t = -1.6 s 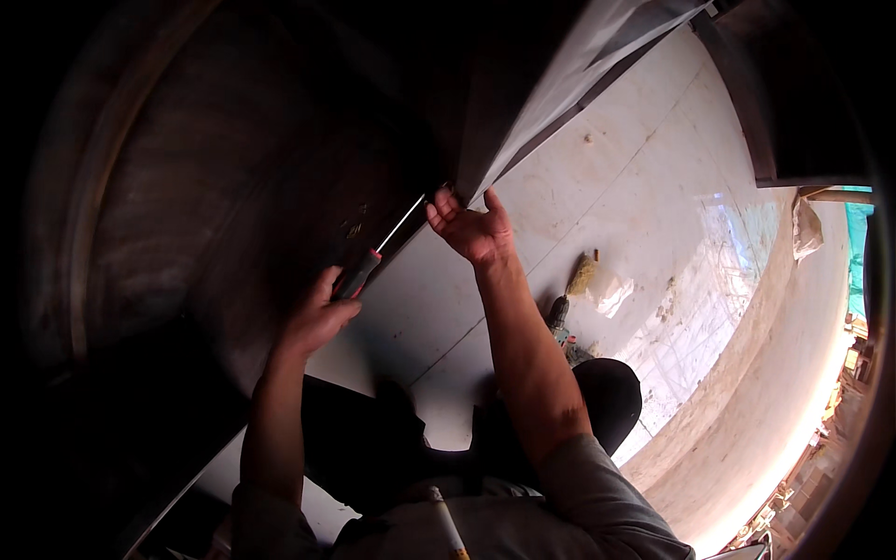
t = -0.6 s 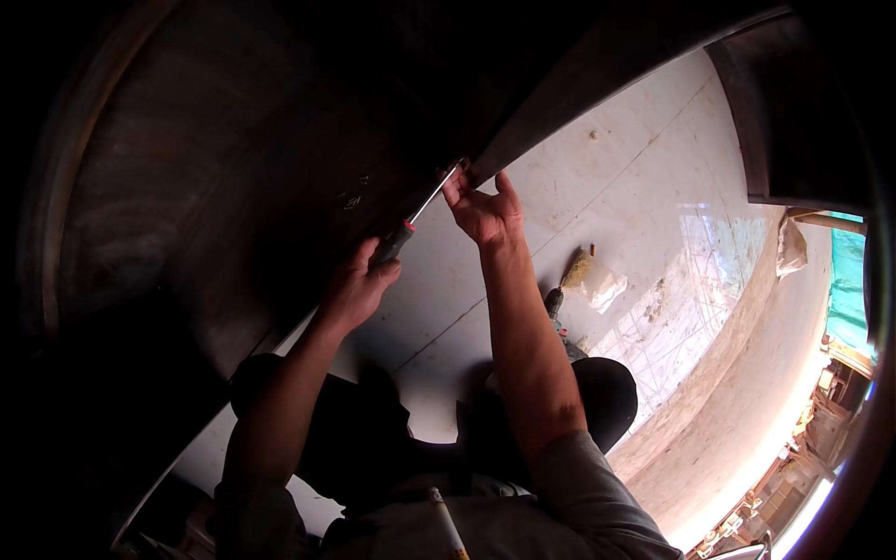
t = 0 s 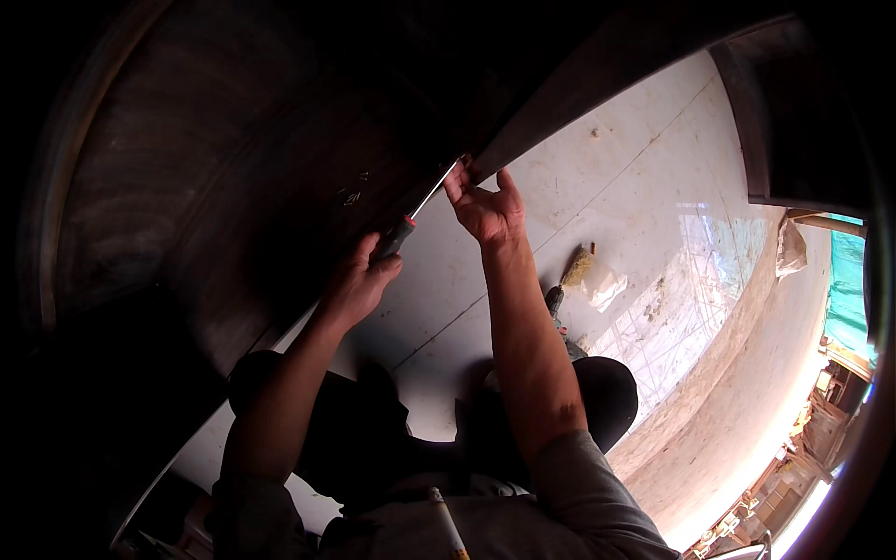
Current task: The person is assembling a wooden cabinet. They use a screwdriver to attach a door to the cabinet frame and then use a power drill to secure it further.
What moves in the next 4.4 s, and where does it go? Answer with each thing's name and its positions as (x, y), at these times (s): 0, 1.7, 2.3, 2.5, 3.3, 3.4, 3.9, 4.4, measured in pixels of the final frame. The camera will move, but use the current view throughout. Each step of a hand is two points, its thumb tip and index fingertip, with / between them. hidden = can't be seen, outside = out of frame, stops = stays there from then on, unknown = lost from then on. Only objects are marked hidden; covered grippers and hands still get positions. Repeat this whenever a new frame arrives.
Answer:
left hand: (397, 260)/(393, 256) (383, 259)/(361, 230) (386, 256)/(359, 224) (382, 254)/(362, 232) (378, 256)/(353, 228) (381, 255)/(361, 230) (380, 259)/(359, 227) (377, 250)/(361, 224)

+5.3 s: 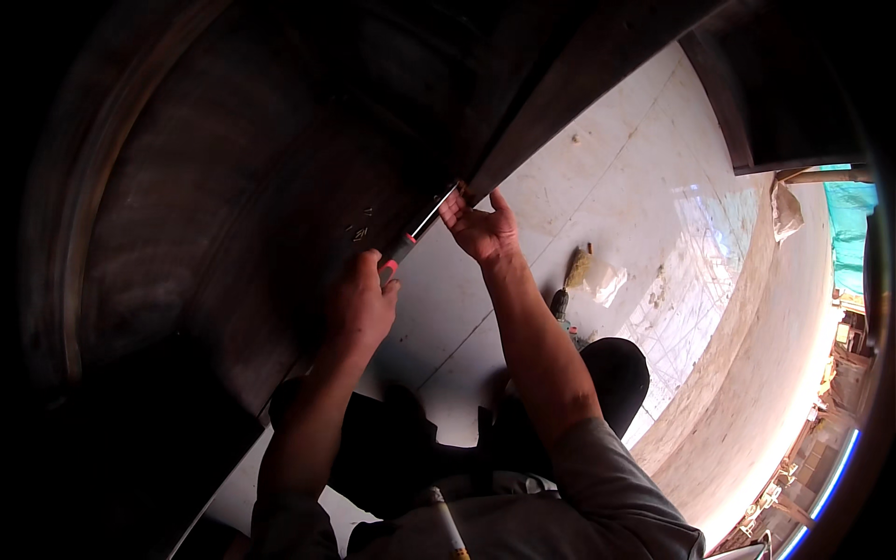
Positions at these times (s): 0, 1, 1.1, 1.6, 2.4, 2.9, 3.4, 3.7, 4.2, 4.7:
left hand: (398, 278)/(376, 258) (402, 270)/(381, 263) (404, 269)/(384, 262) (400, 267)/(379, 258) (395, 280)/(374, 258) (390, 288)/(376, 279) (385, 286)/(371, 274) (375, 277)/(358, 253) stops

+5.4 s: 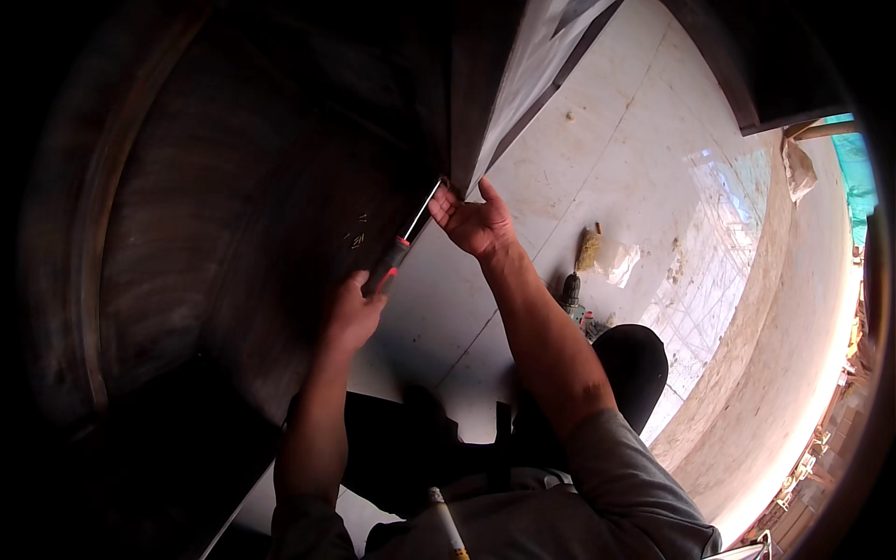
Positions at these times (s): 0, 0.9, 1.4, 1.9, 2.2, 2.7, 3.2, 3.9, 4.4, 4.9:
left hand: (384, 296)/(367, 275) (391, 287)/(372, 271) (386, 292)/(366, 269) (387, 301)/(380, 288) (380, 282)/(362, 258) (383, 273)/(363, 255) (391, 276)/(368, 256) (387, 279)/(383, 272) (391, 275)/(395, 276) (399, 266)/(392, 258)

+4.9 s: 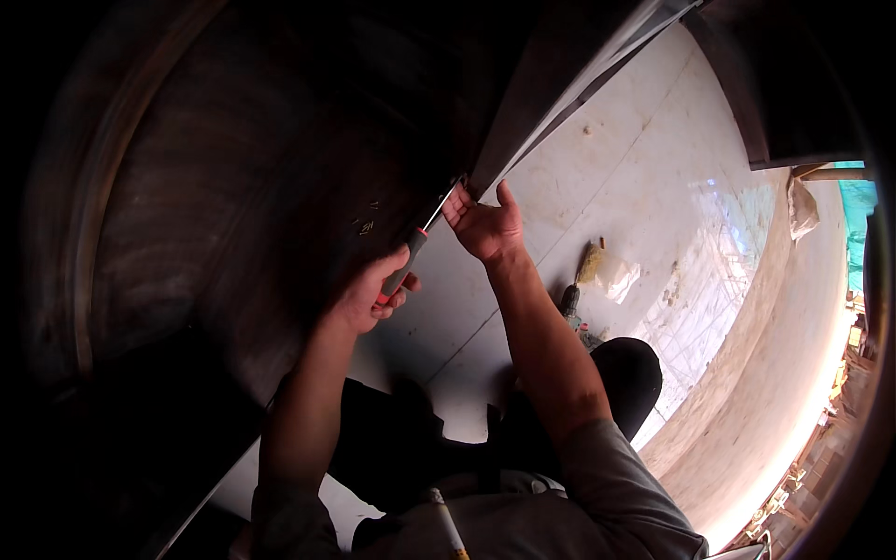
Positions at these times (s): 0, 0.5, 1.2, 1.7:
left hand: (406, 258)/(399, 250) (400, 245)/(413, 251) (403, 240)/(404, 250) (392, 238)/(402, 249)

